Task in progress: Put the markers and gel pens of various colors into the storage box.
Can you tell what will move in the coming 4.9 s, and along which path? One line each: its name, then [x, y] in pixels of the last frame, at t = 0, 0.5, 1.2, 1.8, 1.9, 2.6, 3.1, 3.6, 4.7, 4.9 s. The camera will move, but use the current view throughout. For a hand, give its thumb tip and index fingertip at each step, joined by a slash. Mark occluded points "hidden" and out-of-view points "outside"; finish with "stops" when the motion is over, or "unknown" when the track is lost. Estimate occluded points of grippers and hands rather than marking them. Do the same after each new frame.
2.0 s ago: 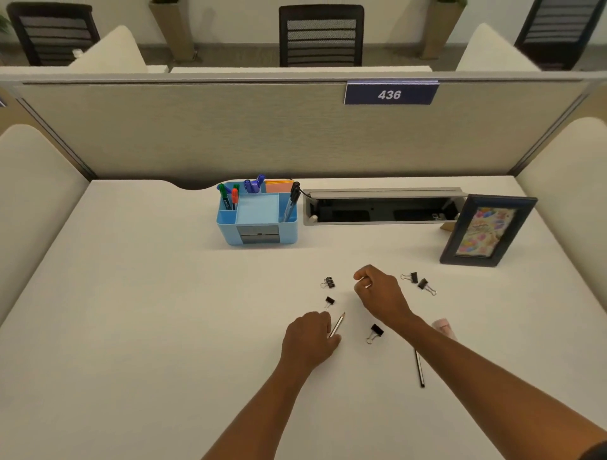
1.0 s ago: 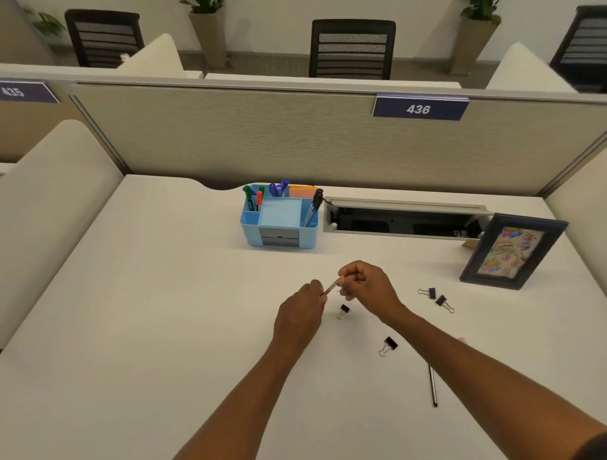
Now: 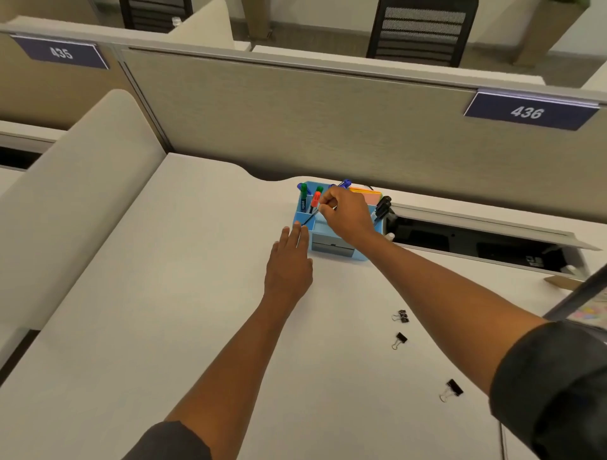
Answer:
slim silver pen: [501, 441] [501, 441] [501, 441] [501, 441] [501, 441] [498, 423] [459, 362] [380, 256] hidden hidden
left hand: [309, 256]/[301, 224] [310, 254]/[301, 224] [363, 297]/[361, 265] [477, 414]/[467, 415] [500, 427]/[487, 427] [503, 445]/[487, 440] [460, 381]/[452, 382] [347, 284]/[336, 255] [313, 252]/[303, 223] [313, 252]/[303, 223]
right hand: [321, 204]/[322, 205] [314, 211]/[314, 211] [393, 259]/[392, 253] [530, 386]/[517, 379] [542, 406]/[529, 398] [538, 421]/[530, 413] [483, 359]/[481, 358] [402, 244]/[402, 245] [313, 215]/[312, 214] [314, 215]/[313, 213]

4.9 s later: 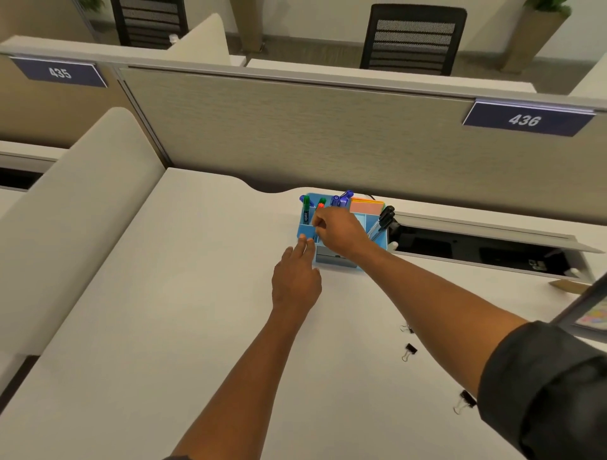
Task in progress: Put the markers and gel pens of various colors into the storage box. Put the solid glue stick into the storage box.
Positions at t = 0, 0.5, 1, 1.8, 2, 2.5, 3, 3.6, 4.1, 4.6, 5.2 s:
pink glue stick: [569, 424] [569, 424] [569, 424] [569, 422] [569, 421] [534, 370] [391, 287] [318, 216] [303, 236] stops
left hand: [319, 265]/[306, 236] [326, 274]/[312, 240] [417, 316]/[419, 302] [544, 430]/[549, 417] [554, 438]/[552, 421] [534, 387]/[522, 373] [394, 303]/[379, 289] [306, 269]/[298, 236] [304, 270]/[298, 237] [306, 268]/[298, 237] [327, 286]/[325, 259]
right hand: [317, 227]/[316, 225] [361, 247]/[357, 242] [452, 322]/[445, 317] [567, 415]/[571, 407] [567, 418]/[567, 413] [521, 368]/[517, 352] [388, 284]/[388, 273] [321, 211]/[321, 203] [304, 232]/[310, 230] [307, 233]/[309, 231] [363, 253]/[362, 234]

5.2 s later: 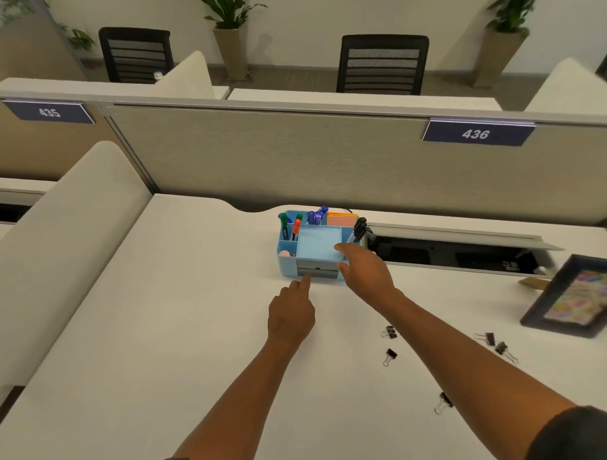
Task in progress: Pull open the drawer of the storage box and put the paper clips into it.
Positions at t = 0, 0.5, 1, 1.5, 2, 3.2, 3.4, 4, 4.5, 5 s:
translucent storage box drawer: [318, 269] [315, 269] [315, 296] stops
small black binder clip: [391, 356] [391, 356] [391, 356] [391, 356] [391, 356] [373, 330] [358, 302] [325, 284] [319, 296] [319, 296]
left hand: [307, 297]/[304, 271] [318, 298]/[318, 266] [313, 301]/[314, 296] [311, 307]/[314, 300] [386, 352]/[379, 342] [384, 338]/[378, 327] [345, 324]/[338, 294] [323, 331]/[319, 299] [323, 327]/[318, 294] [373, 333]/[370, 305]
right hand: [338, 263]/[337, 245] [345, 283]/[336, 249] [348, 285]/[335, 249] [352, 279]/[340, 246] [405, 331]/[393, 322] [384, 331]/[380, 330] [366, 299]/[360, 297] [328, 280]/[327, 279] [330, 288]/[327, 277] [392, 309]/[387, 297]

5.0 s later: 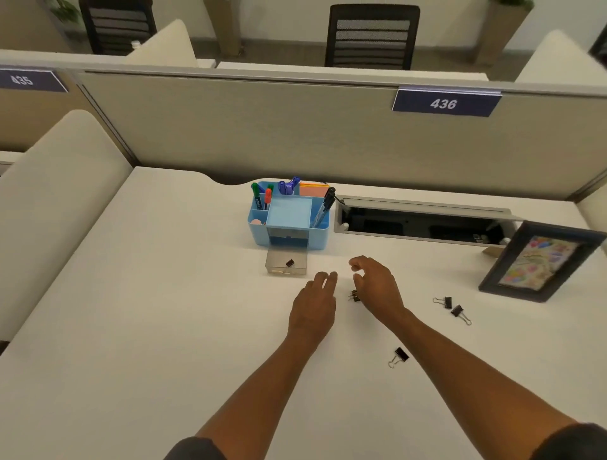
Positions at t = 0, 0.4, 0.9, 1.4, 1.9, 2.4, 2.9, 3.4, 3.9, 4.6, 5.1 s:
small black binder clip: [355, 296] [355, 296] [355, 297] [330, 281] [304, 244] [298, 252] [301, 256] stops
black binder clip: [399, 357] [399, 357] [399, 357] [399, 357] [399, 357] [399, 357] [399, 357] [399, 357] [401, 352] [385, 332] [374, 319]
left hand: [334, 294]/[333, 269] [358, 301]/[355, 284] [349, 295]/[353, 293] [322, 278]/[324, 272] [281, 284]/[276, 257] [279, 284]/[273, 254] [293, 287]/[289, 258] [384, 336]/[384, 318] [397, 353]/[397, 349] [372, 359]/[379, 350] [371, 309]/[369, 312]
right hand: [354, 274]/[351, 263] [389, 306]/[383, 293] [378, 315]/[375, 297] [330, 285]/[328, 282] [300, 244]/[304, 242] [296, 252]/[299, 250] [320, 256]/[321, 248] [420, 307]/[408, 301] [454, 340]/[442, 332] [426, 336]/[416, 329] [386, 321]/[383, 317]

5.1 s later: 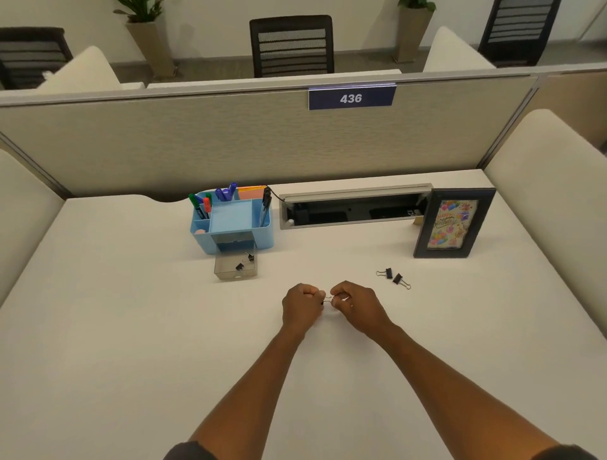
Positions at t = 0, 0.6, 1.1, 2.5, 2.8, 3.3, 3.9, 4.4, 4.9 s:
black binder clip: [325, 301] [263, 273] [241, 254] [249, 269] stops
black binder clip: [399, 280] [399, 280] [399, 280] [399, 280] [399, 280] [401, 281] [388, 273] [318, 263] [259, 254]
left hand: [320, 292]/[318, 294] [250, 268]/[251, 267] [240, 280]/[236, 261] [329, 291]/[335, 283] [382, 292]/[388, 280] [396, 279]/[401, 273] [390, 275]/[390, 271] [305, 261]/[309, 265] [226, 281]/[228, 270]
right hand: [335, 299]/[332, 297] [272, 267]/[272, 270] [248, 242]/[253, 247] [387, 281]/[385, 289] [427, 293]/[423, 299] [431, 299]/[428, 304] [407, 280]/[403, 274] [325, 260]/[322, 261] [263, 245]/[265, 248]

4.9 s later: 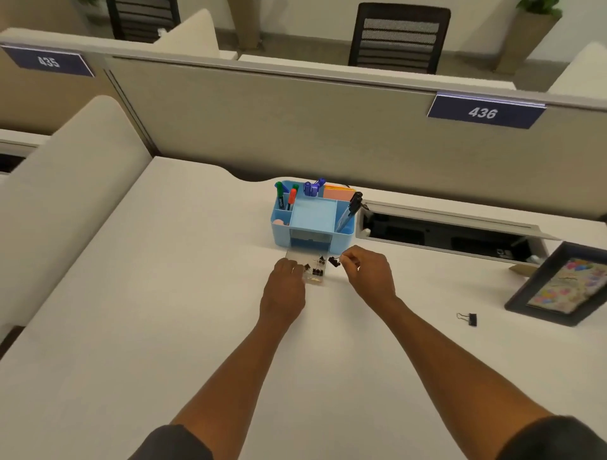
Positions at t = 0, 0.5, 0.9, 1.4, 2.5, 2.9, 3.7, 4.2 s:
black binder clip: [335, 262] [306, 261] [294, 260] stops
black binder clip: [470, 319] [470, 319] [470, 319] [470, 319] [472, 319] [472, 320] [416, 306] [327, 255]
left hand: [297, 281]/[299, 270] [299, 286]/[301, 265] [298, 289]/[302, 267] [340, 306]/[348, 291] [472, 322]/[472, 309] [472, 318]/[473, 310] [416, 314]/[413, 300] [303, 291]/[301, 263]
right hand: [345, 255]/[345, 257] [312, 251]/[312, 254] [330, 254]/[326, 247] [407, 295]/[398, 290] [500, 346]/[500, 331] [499, 343]/[500, 331] [421, 310]/[420, 308] [327, 259]/[328, 253]

